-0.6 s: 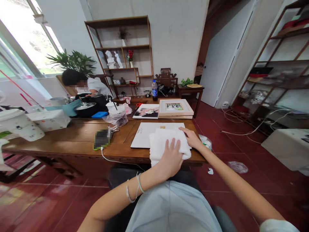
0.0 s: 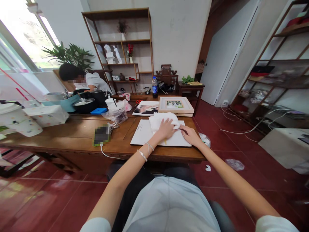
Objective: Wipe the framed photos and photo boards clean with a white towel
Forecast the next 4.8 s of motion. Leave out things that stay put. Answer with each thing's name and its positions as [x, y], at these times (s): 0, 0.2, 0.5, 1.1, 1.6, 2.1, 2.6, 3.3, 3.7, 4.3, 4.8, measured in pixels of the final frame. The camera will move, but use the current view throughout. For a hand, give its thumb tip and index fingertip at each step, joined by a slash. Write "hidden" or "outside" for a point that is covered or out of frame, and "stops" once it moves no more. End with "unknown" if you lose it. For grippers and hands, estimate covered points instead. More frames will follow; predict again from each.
white folded towel: [164, 124] [165, 127] [170, 142] [169, 122] [159, 122] [138, 125] [142, 143] [143, 126] [141, 136] [144, 125] [153, 132]
left hand: [176, 129]/[175, 126] [177, 135]/[177, 132] [183, 152]/[182, 146] [183, 125]/[179, 127] [171, 126]/[168, 127] [150, 128]/[149, 128] [153, 153]/[154, 155] [157, 131]/[156, 131] [151, 145]/[153, 145] [156, 132]/[154, 132] [163, 143]/[164, 143]

